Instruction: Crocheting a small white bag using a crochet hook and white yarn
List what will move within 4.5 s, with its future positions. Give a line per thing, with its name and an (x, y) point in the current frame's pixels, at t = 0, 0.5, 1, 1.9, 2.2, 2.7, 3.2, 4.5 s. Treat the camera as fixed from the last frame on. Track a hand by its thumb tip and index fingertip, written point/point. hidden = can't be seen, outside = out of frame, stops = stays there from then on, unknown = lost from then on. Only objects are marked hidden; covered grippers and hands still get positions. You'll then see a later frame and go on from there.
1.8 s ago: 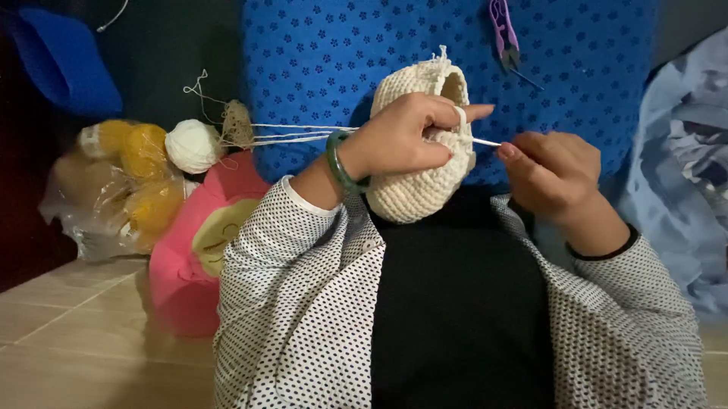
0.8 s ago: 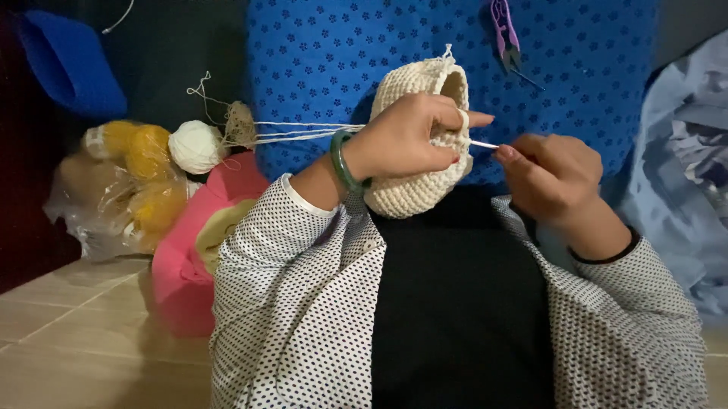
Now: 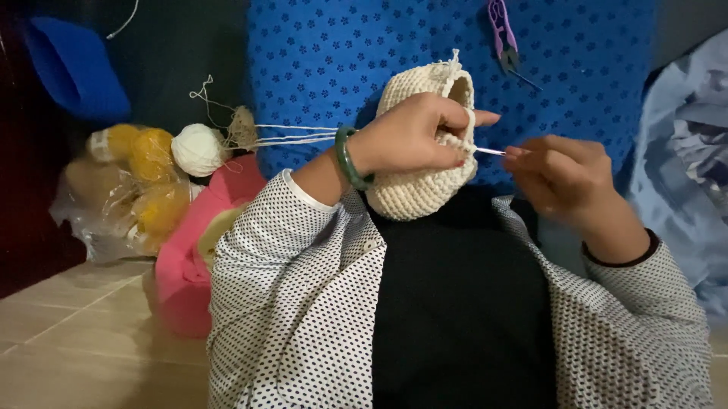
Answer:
small white crocheted bag: (423, 141) (435, 78) (429, 137) (479, 46) (485, 52) (474, 80) (468, 66) (422, 89)
crochet hook with pink handle: (500, 152) (487, 113) (482, 121) (542, 30) (545, 54) (545, 37) (544, 18) hidden
white yarn strands: (298, 134) (319, 134) (288, 140) (486, 11) (502, 28) (506, 35) (479, 13) outside
left hand: (460, 157)/(434, 147) (457, 133)/(437, 125) (434, 138)/(461, 116) (437, 49)/(460, 15) (443, 68)/outside (447, 81)/outside (406, 61)/(434, 27) (380, 51)/outside
right hand: (509, 160)/(514, 158) (499, 132)/(479, 104) (494, 132)/(474, 116) (529, 71)/(519, 20) (547, 93)/(546, 62) (550, 93)/(537, 99) (534, 47)/(534, 52) (501, 48)/(492, 63)

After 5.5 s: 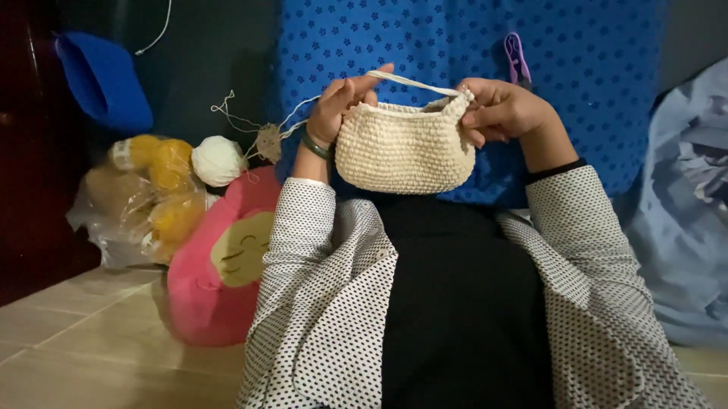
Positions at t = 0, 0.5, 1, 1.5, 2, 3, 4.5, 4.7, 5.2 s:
small white crocheted bag: (405, 148) (406, 152) (406, 159) (406, 157) (405, 156) (424, 116) (436, 142) (440, 139) (440, 126)
crochet hook with pink handle: hidden hidden hidden hidden hidden (487, 107) (495, 148) (495, 146) (513, 150)
white yarn strands: (412, 83) (415, 86) (415, 94) (413, 92) (414, 91) (315, 143) (311, 144) (328, 141) (338, 144)
left hand: (350, 82)/(388, 70) (337, 81)/(386, 81) (336, 89)/(387, 85) (339, 86)/(389, 83) (341, 85)/(388, 80) (455, 121)/(445, 81) (441, 156)/(467, 65) (468, 175)/(477, 100) (466, 156)/(467, 148)
right hand: (466, 119)/(460, 116) (473, 129)/(460, 114) (469, 139)/(453, 116) (471, 139)/(454, 116) (470, 137)/(454, 113) (478, 130)/(468, 89) (492, 176)/(466, 100) (497, 162)/(479, 102) (531, 149)/(529, 150)

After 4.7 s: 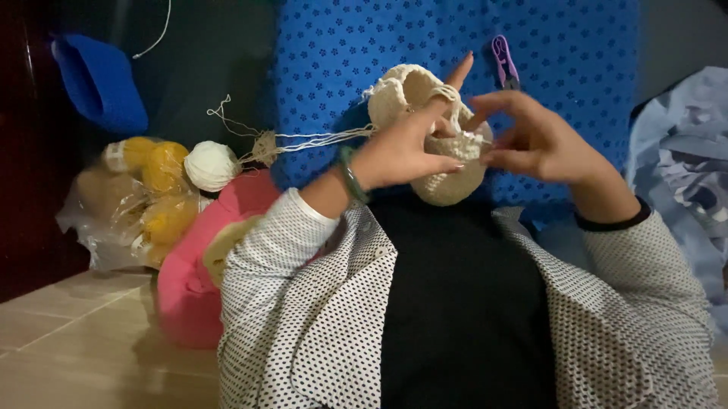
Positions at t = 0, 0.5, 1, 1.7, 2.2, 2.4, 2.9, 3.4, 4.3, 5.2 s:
small white crocheted bag: (432, 136) (432, 123) (429, 123) (430, 122) (434, 128) (430, 129) (432, 134) (426, 134) (420, 123) (419, 125)
crochet hook with pink handle: (487, 143) (505, 147) (488, 144) (501, 138) (499, 130) (491, 134) (490, 145) (480, 154) stops
white yarn strands: (318, 139) (329, 141) (331, 140) (388, 123) (281, 101) (279, 100) (304, 115) (315, 112) (321, 113) (322, 118)
left hand: (460, 173)/(469, 97) (458, 154)/(459, 145) (459, 154)/(450, 70) (306, 69)/(313, 30) (110, 37)/outside (135, 40)/(140, 15) (433, 158)/(421, 96) (444, 133)/(474, 84) (460, 160)/(460, 120) (463, 165)/(467, 132)
right hand: (489, 159)/(471, 99) (523, 147)/(521, 148) (488, 148)/(480, 116) (482, 154)/(475, 132) (489, 144)/(479, 126) (483, 151)/(475, 134) (485, 161)/(483, 116) (479, 163)/(488, 109) (474, 150)/(479, 121) (482, 168)/(477, 157)

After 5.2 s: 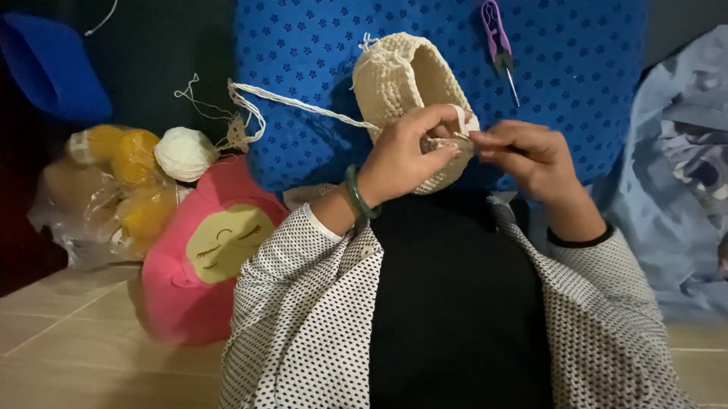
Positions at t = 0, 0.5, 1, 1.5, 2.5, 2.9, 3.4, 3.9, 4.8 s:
crochet hook with pink handle: (473, 139) (475, 151) (502, 157) (468, 139) (486, 144) (494, 146) (500, 144) (498, 145) (491, 150)
left hand: (461, 152)/(464, 116) (452, 154)/(468, 133) (459, 150)/(477, 134) (467, 156)/(477, 120) (474, 157)/(466, 103) (463, 142)/(502, 113) (464, 141)/(494, 111) (465, 141)/(491, 113) (468, 150)/(488, 118)
right hand: (481, 154)/(476, 142) (512, 164)/(480, 147) (508, 164)/(479, 139) (490, 166)/(468, 147) (501, 156)/(486, 143) (520, 163)/(507, 145) (518, 153)/(512, 148) (521, 158)/(505, 146) (510, 166)/(502, 147)

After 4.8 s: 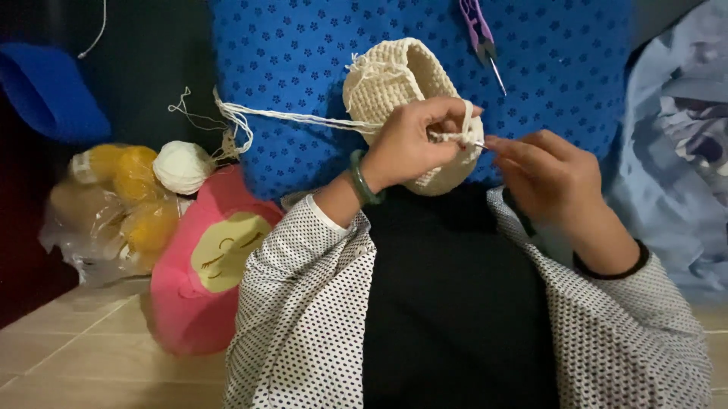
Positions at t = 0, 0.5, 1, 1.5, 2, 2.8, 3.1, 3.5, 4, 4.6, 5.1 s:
small white crocheted bag: (412, 114) (425, 118) (422, 120) (387, 108) (386, 109) (382, 106) (382, 108) (383, 109) (379, 121) (380, 118) (385, 115)
crochet hook with pink handle: (483, 145) (502, 132) (488, 134) (453, 140) (451, 155) hidden hidden hidden hidden hidden (476, 149)
left hand: (460, 146)/(478, 113) (462, 148)/(478, 121) (455, 154)/(463, 124) (430, 150)/(439, 133) (434, 157)/(449, 133) (433, 147)/(443, 128) (434, 148)/(442, 125) (438, 149)/(441, 128) (435, 153)/(421, 98) (439, 145)/(448, 114) (441, 145)/(459, 114)
right hand: (504, 161)/(494, 142) (513, 150)/(502, 124) (501, 149)/(493, 124) (465, 158)/(456, 133) (477, 162)/(458, 150) (471, 173)/(448, 149) (468, 174)/(448, 149) (458, 162)/(445, 151) (446, 153)/(446, 142) (482, 157)/(451, 141) (484, 164)/(464, 137)

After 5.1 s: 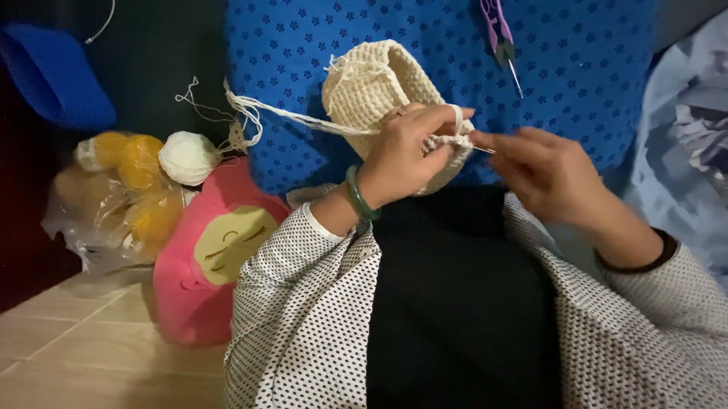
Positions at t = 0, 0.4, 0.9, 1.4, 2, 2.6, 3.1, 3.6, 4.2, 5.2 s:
small white crocheted bag: (396, 114) (407, 114) (408, 115) (415, 108) (414, 127) (417, 113) stops
crochet hook with pink handle: (487, 150) (460, 130) (468, 140) hidden hidden (484, 154) (462, 130) (479, 130) stops
white yarn strands: (298, 117) (303, 114) (297, 111) (303, 109) (293, 117) (301, 110) (303, 112) (290, 101) (289, 104) (302, 105)
left hand: (452, 145)/(471, 114) (467, 154)/(477, 122) (443, 145)/(458, 129) (454, 146)/(474, 129) (454, 136)/(455, 105) (441, 151)/(472, 136) (451, 149)/(465, 126) (423, 140)/(444, 113) (424, 138)/(443, 110) (447, 140)/(477, 103)
right hand: (494, 166)/(475, 138) (490, 153)/(468, 127) (511, 148)/(475, 136) (498, 157)/(479, 133) (480, 137)/(476, 118) (491, 169)/(476, 143) (489, 153)/(470, 129) (493, 140)/(477, 121) (492, 138)/(476, 118) (492, 146)/(478, 126)

